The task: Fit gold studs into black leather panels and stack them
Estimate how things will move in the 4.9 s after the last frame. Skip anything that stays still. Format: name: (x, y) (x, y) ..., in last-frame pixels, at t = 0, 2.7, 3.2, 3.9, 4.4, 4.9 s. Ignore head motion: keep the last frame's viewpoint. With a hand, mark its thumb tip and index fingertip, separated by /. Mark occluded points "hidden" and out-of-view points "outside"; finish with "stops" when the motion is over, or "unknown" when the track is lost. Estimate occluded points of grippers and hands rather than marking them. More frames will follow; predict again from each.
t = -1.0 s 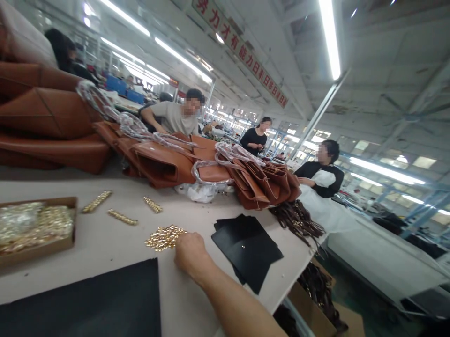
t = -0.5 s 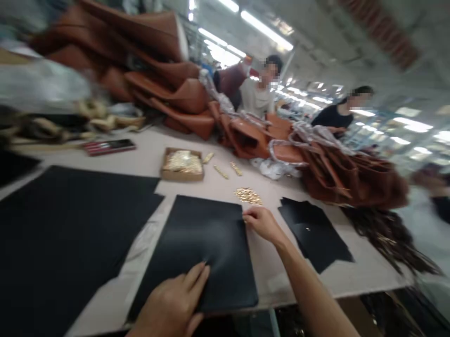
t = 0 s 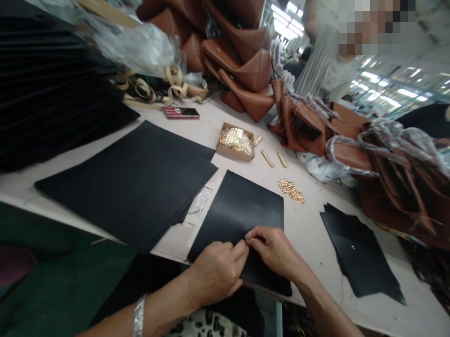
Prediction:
black leather panel: (246, 220) (365, 258) (387, 256) (370, 247) stops
gold stud: (246, 241) (365, 256) (364, 252) (362, 248) stops
right hand: (250, 239)/(244, 241) (380, 267)/(386, 255) (338, 237)/(333, 226) (316, 223)/(313, 217) (247, 275)/(238, 269) (195, 220)/(189, 225)

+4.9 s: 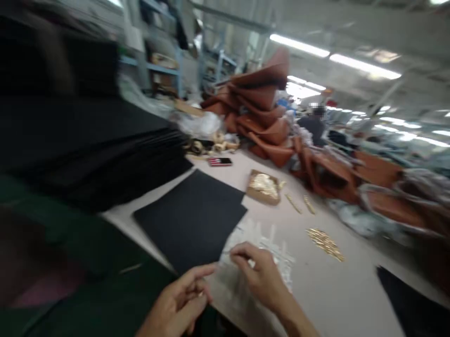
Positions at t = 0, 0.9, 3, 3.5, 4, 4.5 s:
black leather panel: (191, 217) (188, 281) (260, 268) stops
gold stud: hidden hidden (306, 240) (303, 243) (263, 291) (265, 293)
right hand: (227, 259)/(221, 265) (193, 272)/(195, 273) (312, 243)/(307, 242) (304, 247)/(301, 248) (266, 284)/(262, 290) (264, 284)/(265, 290)

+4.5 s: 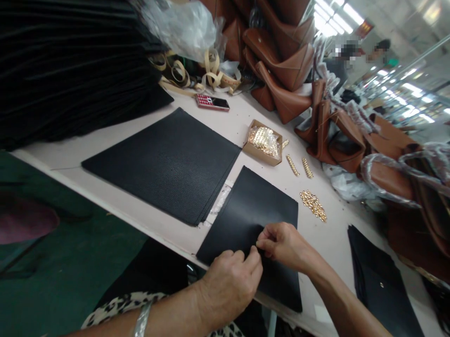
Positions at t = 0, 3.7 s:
gold stud: (257, 245) (446, 309)

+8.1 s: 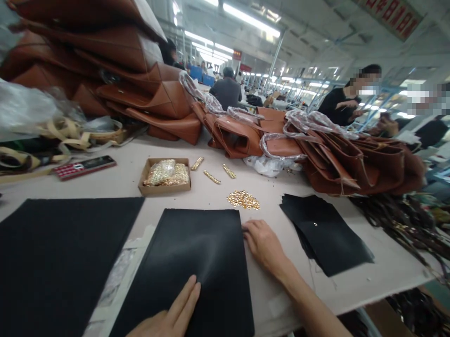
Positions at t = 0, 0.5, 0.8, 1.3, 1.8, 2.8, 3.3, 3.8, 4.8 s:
black leather panel: (193, 271) (193, 271) (193, 271) (193, 271) (193, 271) (192, 267) (269, 229) (323, 232) hidden
gold stud: hidden hidden (250, 206) (201, 291) (202, 293) (198, 286) (263, 227) (316, 222) hidden
handful of gold studs: hidden hidden hidden hidden hidden hidden hidden (157, 336) outside
right hand: (246, 234)/(239, 230) (252, 208)/(247, 209) (251, 207)/(247, 207) (200, 292)/(195, 302) (196, 288)/(194, 299) (230, 245)/(233, 227) (305, 230)/(303, 212) (335, 246)/(341, 241) outside

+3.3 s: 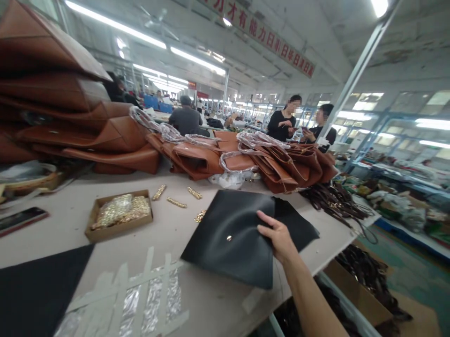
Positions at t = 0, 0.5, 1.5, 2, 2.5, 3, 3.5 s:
black leather panel: (233, 237) (282, 226) stops
black leather panel: (35, 295) (35, 295) (35, 295) (35, 295) outside outside outside
gold stud: (229, 238) (274, 219) stops
right hand: (258, 228)/(258, 214) (289, 235)/(294, 230) outside outside outside outside outside

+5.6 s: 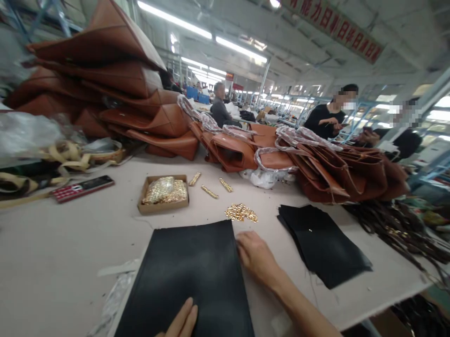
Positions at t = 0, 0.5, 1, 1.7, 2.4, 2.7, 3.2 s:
gold stud: hidden (239, 218) (241, 220) (189, 319) stops
right hand: (239, 247)/(231, 243) (240, 219)/(239, 223) (242, 222)/(243, 225) (192, 317)/(189, 326) (192, 315)/(190, 327) stops

